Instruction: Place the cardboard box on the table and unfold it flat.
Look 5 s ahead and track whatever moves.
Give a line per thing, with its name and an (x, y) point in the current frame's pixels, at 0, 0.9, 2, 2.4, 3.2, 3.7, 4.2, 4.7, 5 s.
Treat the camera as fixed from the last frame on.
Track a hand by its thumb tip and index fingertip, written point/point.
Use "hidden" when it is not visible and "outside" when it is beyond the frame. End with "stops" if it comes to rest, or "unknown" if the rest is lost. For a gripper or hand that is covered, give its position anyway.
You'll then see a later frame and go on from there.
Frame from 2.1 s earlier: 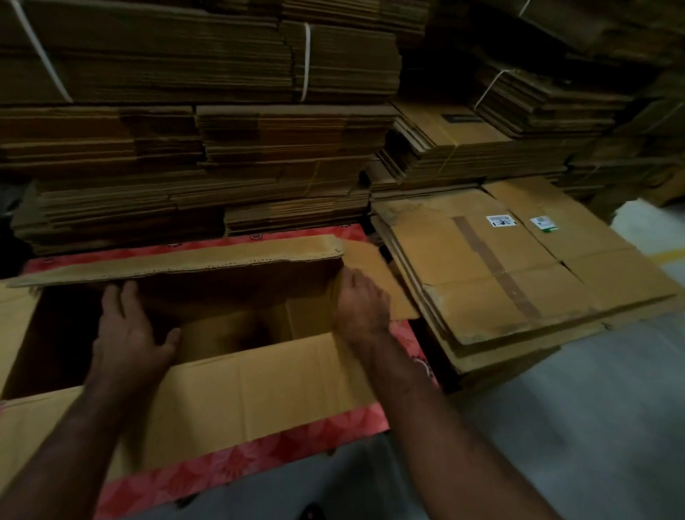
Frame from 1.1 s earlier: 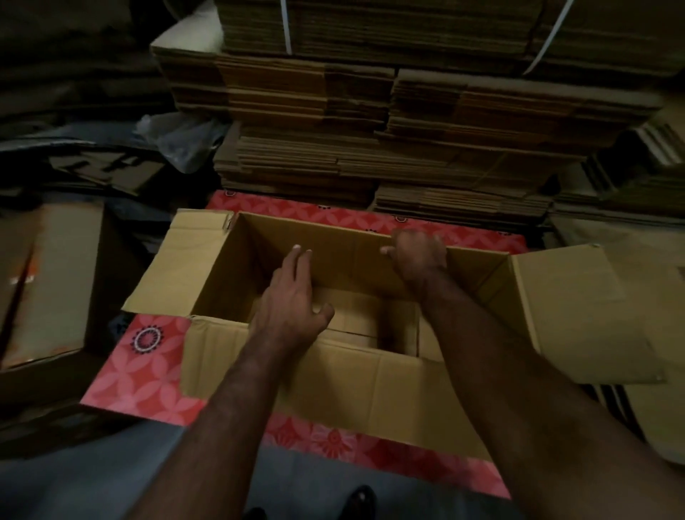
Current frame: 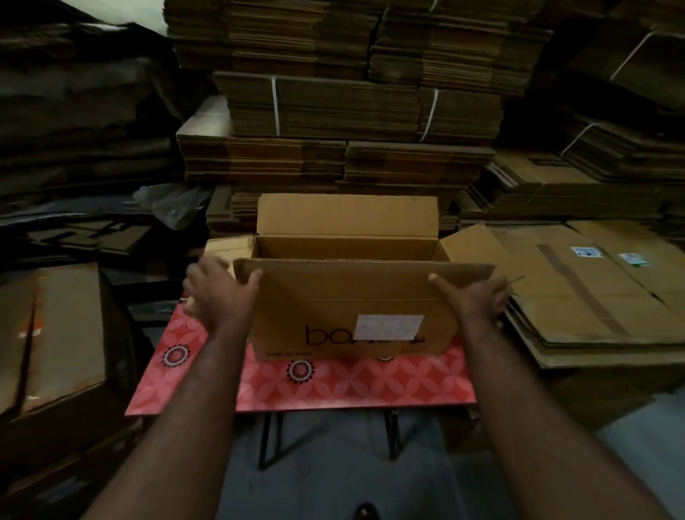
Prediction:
brown boAt cardboard box with white label over logo: (351, 284) (358, 280) (351, 295) (347, 296) (350, 293) (345, 295) (349, 297) (354, 293) (335, 298)
left hand: (259, 273)/(222, 266) (288, 257)/(265, 237) (315, 347)/(322, 296) (303, 355)/(325, 296) (339, 306)/(334, 259) (341, 317)/(327, 262) (325, 304)/(330, 260) (247, 316)/(208, 276) (208, 323)/(214, 314)
right hand: (433, 276)/(506, 276) (418, 258)/(443, 237) (392, 348)/(375, 297) (383, 368)/(376, 303) (373, 263)/(373, 256) (424, 332)/(433, 292) (412, 295)/(428, 272) (348, 266)/(360, 245) (329, 266)/(343, 244)

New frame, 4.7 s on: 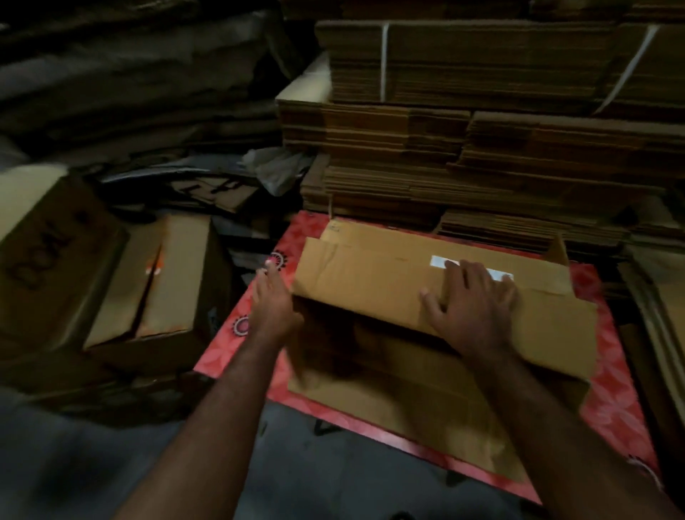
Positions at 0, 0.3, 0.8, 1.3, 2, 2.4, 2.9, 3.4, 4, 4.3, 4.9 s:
brown boAt cardboard box with white label over logo: (428, 327) (397, 323) (366, 323) (362, 316) (381, 310) (404, 300) (481, 259) outside outside outside outside
left hand: (299, 319)/(268, 266) (261, 316)/(269, 308) (232, 346)/(225, 333) (224, 337)/(239, 348) (285, 344)/(291, 354) (309, 324)/(303, 318) (346, 239)/(329, 229) (569, 265)/(534, 261) outside outside outside
right hand: (427, 290)/(452, 264) (403, 284)/(429, 257) (330, 331)/(344, 303) (329, 402)/(338, 371) (443, 394)/(435, 395) (478, 356)/(480, 351) (658, 302)/(648, 293) outside outside outside outside

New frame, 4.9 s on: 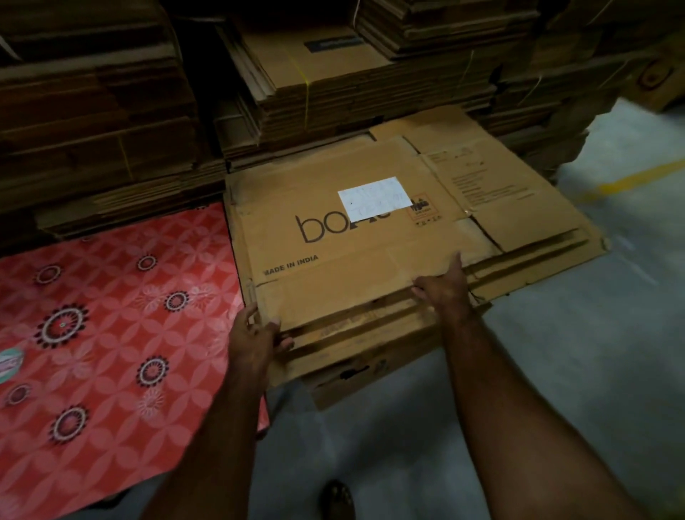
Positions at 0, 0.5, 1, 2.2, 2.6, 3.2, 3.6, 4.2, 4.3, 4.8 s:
brown boAt cardboard box with white label over logo: (396, 212) (399, 204) (376, 202) stops
left hand: (275, 323)/(261, 305) (268, 326)/(253, 307) (208, 331)/(212, 322) outside unknown
right hand: (412, 285)/(455, 254) (408, 282)/(443, 267) (305, 289)/(331, 257) outside unknown

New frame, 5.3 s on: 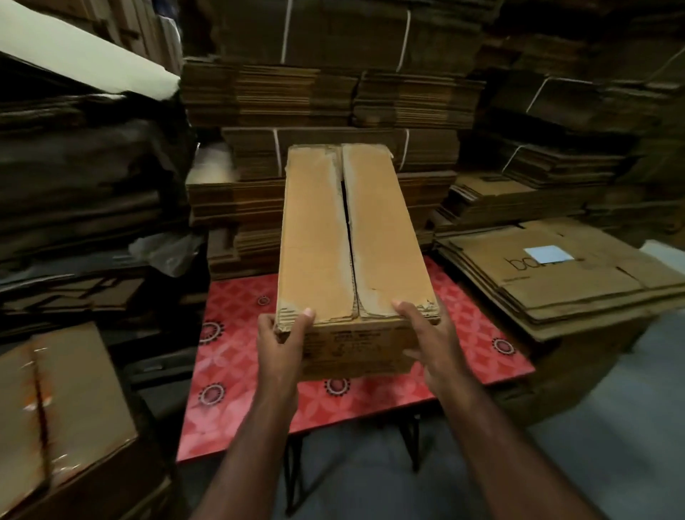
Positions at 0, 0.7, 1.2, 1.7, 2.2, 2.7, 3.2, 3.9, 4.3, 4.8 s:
brown boAt cardboard box with worn pale flaps: (351, 257) (381, 298) (376, 291) (394, 285) (376, 297) (371, 303) (377, 301) (370, 293) (368, 288) (364, 307)
left hand: (309, 311)/(293, 315) (378, 324)/(359, 330) (376, 315)/(356, 318) (360, 364)/(356, 360) (349, 374)/(347, 356) (369, 374)/(359, 342) (385, 365)/(360, 346) (405, 381)/(395, 365) (335, 363)/(339, 361) (348, 258)/(325, 264)
right hand: (396, 303)/(418, 290) (433, 312)/(440, 305) (433, 306)/(442, 301) (400, 300)/(416, 267) (352, 347)/(355, 318) (435, 352)/(444, 321) (439, 354)/(448, 323) (396, 317)/(381, 280) (404, 333)/(382, 300) (387, 258)/(407, 252)

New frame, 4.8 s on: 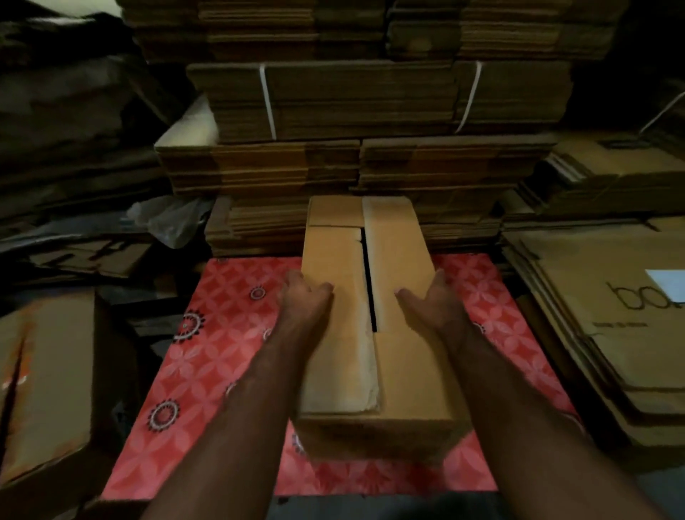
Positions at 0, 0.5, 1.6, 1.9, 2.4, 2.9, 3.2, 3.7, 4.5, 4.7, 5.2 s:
brown boAt cardboard box with worn pale flaps: (372, 327) (369, 318) (363, 326) (371, 330) (397, 343) (395, 335) (410, 329) (413, 341) (385, 327) (392, 331) (377, 353)
left hand: (332, 282)/(306, 280) (337, 278)/(304, 274) (360, 276)/(338, 241) (299, 315)/(244, 288) (315, 332)/(244, 303) (319, 317)/(253, 313) (313, 311)/(268, 314) (296, 294)/(279, 315) (199, 301)/(171, 287) (228, 304)/(231, 330) (206, 277)/(220, 292)
right hand: (394, 288)/(435, 273) (394, 283)/(424, 270) (379, 319)/(389, 316) (355, 318)/(363, 310) (355, 317)/(369, 284) (352, 295)/(358, 289) (356, 307)/(362, 293) (359, 288)/(366, 280) (358, 304)/(360, 289) (357, 307)/(359, 289) (352, 279)/(366, 278)

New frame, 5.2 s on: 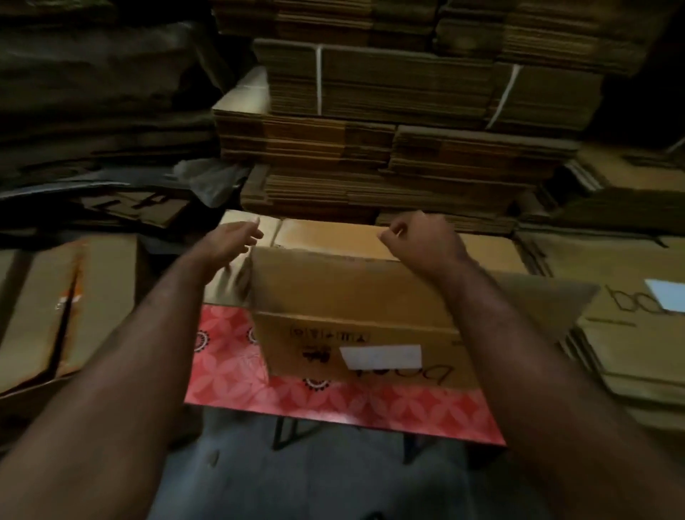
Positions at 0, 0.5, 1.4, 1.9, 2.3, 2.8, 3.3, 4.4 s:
brown boAt cardboard box with worn pale flaps: (391, 300) (359, 311) (359, 308) (364, 315) (388, 310) (394, 310) (389, 300) (387, 307)
left hand: (259, 218)/(265, 235) (305, 339)/(292, 328) (412, 303)/(396, 278) (407, 303)/(388, 271) (405, 302)/(394, 263) (399, 299)/(381, 264) (406, 287)/(387, 280) (263, 299)/(203, 303)
right hand: (380, 234)/(390, 237) (372, 347)/(393, 333) (423, 317)/(438, 318) (513, 326)/(533, 329) (417, 302)/(432, 258) (408, 239)/(416, 223) (409, 259)/(420, 234) (511, 321)/(566, 340)

